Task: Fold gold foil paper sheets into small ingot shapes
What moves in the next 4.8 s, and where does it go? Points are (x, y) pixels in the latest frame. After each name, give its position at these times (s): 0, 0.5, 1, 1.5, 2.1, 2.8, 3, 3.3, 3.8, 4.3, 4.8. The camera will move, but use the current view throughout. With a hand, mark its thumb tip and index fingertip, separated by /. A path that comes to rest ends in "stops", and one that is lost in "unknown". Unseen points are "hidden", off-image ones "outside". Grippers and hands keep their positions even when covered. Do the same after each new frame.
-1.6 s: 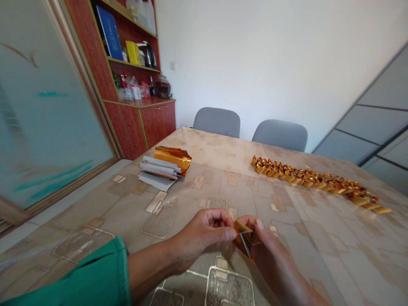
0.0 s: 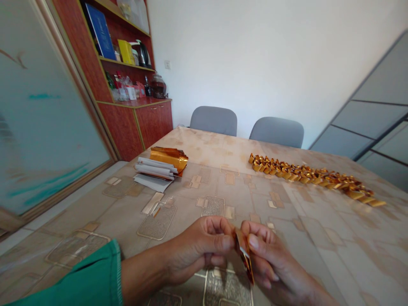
gold foil paper ingot: (244, 253) (247, 264) (244, 255) (240, 248) (235, 245) (233, 246) (233, 243) (232, 245) (238, 224) (236, 226) (238, 235)
left hand: (239, 244)/(227, 244) (239, 247)/(226, 247) (238, 244)/(226, 245) (235, 238)/(234, 226) (240, 244)/(228, 234) (241, 237)/(227, 232) (239, 240)/(228, 231) (235, 247)/(229, 231) (228, 227)/(229, 212) (226, 225)/(232, 213) (230, 228)/(233, 219)
right hand: (247, 239)/(244, 248) (246, 240)/(236, 244) (251, 242)/(242, 249) (246, 234)/(239, 240) (240, 234)/(236, 244) (238, 236)/(234, 247) (238, 234)/(236, 245) (237, 235)/(234, 244) (244, 241)/(236, 232) (245, 237)/(231, 231) (251, 232)/(239, 237)

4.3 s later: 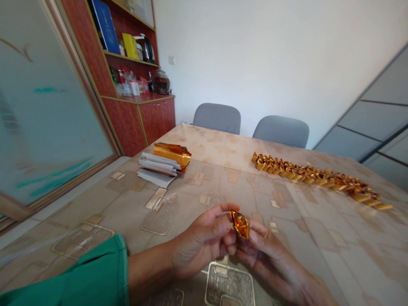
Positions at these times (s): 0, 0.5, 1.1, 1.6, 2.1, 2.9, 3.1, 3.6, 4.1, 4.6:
gold foil paper ingot: (240, 224) (242, 234) (240, 236) (242, 238) (240, 236) (234, 217) (236, 222) (235, 218) (243, 215) (350, 214)
left hand: (231, 223)/(236, 211) (234, 226)/(237, 218) (236, 228)/(236, 220) (240, 231)/(239, 227) (237, 230)/(237, 226) (232, 221)/(228, 212) (233, 222)/(230, 216) (232, 219)/(228, 212) stops
right hand: (249, 236)/(235, 229) (256, 231)/(242, 235) (247, 228)/(244, 237) (237, 231)/(237, 240) (238, 231)/(237, 241) (238, 235)/(236, 222) (239, 237)/(232, 221) (238, 237)/(236, 225) (245, 222)/(241, 222) (347, 216)/(346, 216)

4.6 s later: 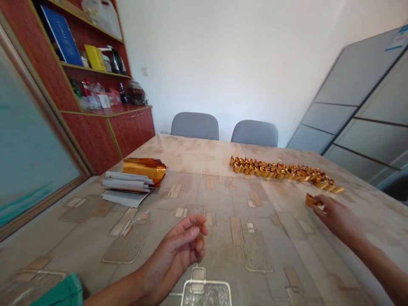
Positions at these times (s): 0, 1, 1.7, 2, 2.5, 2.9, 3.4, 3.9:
gold foil paper ingot: (313, 201) (317, 182) hidden hidden hidden hidden hidden hidden
gold foil paper sheet: hidden hidden hidden hidden hidden (133, 166) (183, 199) (208, 236)
left hand: (202, 230)/(203, 223) (196, 219)/(197, 214) (161, 182)/(164, 175) (112, 172)/(122, 156) (122, 179)/(127, 183) (119, 173)/(120, 174) (150, 201)/(158, 207) (173, 229)/(187, 234)
right hand: (311, 204)/(310, 204) (315, 183)/(315, 183) (269, 194)/(266, 198) (217, 230)/(213, 238) (199, 247)/(198, 261) (200, 247)/(199, 262) (228, 211)/(222, 200) (220, 225)/(221, 221)

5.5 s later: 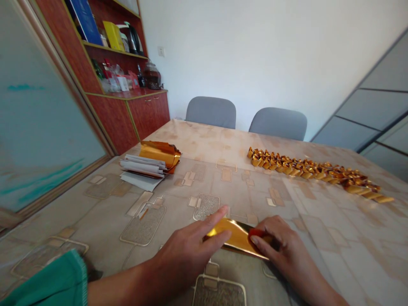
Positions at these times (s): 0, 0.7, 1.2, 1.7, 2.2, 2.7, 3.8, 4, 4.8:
left hand: (208, 245)/(227, 235) (207, 257)/(228, 247) (206, 259)/(227, 245) (203, 256)/(228, 245) (210, 255)/(225, 246) (212, 256)/(225, 248) (215, 301)/(224, 259) (196, 282)/(210, 260) (208, 268)/(213, 255)
right hand: (252, 235)/(255, 243) (248, 227)/(257, 238) (248, 226)/(257, 238) (250, 224)/(256, 231) (222, 279)/(222, 249) (256, 278)/(249, 259) (254, 278)/(247, 260) (256, 279)/(248, 259) (251, 285)/(247, 257)

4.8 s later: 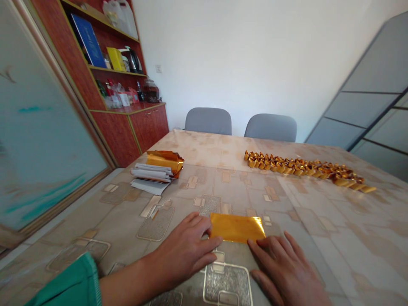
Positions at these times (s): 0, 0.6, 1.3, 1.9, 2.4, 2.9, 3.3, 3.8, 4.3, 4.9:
gold foil paper sheet: (237, 228) (230, 227) (227, 226) (229, 221) (229, 221) (231, 224) (231, 228) (230, 230) stops
left hand: (215, 257)/(218, 246) (219, 239)/(222, 240) (216, 237)/(216, 241) (216, 234)/(219, 237) (220, 232)/(217, 235) (220, 237)/(219, 239) (213, 237)/(218, 233) (216, 228)/(218, 226) (216, 226)/(216, 228) (214, 225)/(214, 227)
right hand: (253, 266)/(248, 245) (235, 236)/(238, 241) (228, 239)/(228, 240) (231, 233)/(230, 238) (237, 236)/(231, 241) (230, 245)/(228, 246) (229, 239)/(229, 249) (230, 237)/(234, 247) (230, 233)/(233, 245) (232, 237)/(229, 241)

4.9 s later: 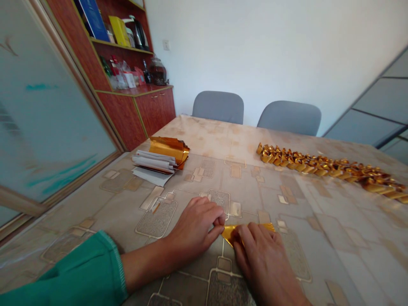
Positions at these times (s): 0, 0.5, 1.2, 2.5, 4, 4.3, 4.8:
gold foil paper sheet: (235, 233) (234, 232) (240, 238) (241, 248) (231, 214) (227, 228) (227, 222)
left hand: (220, 225)/(220, 228) (228, 254)/(238, 247) (229, 290)/(242, 259) (229, 233)/(225, 232) (220, 219)/(220, 226) (209, 233)/(235, 223) (216, 237)/(215, 236)
right hand: (239, 240)/(236, 244) (239, 237)/(237, 240) (247, 250)/(236, 242) (234, 218)/(225, 214) (234, 241)/(224, 228) (240, 221)/(236, 227) (234, 247)/(232, 242)

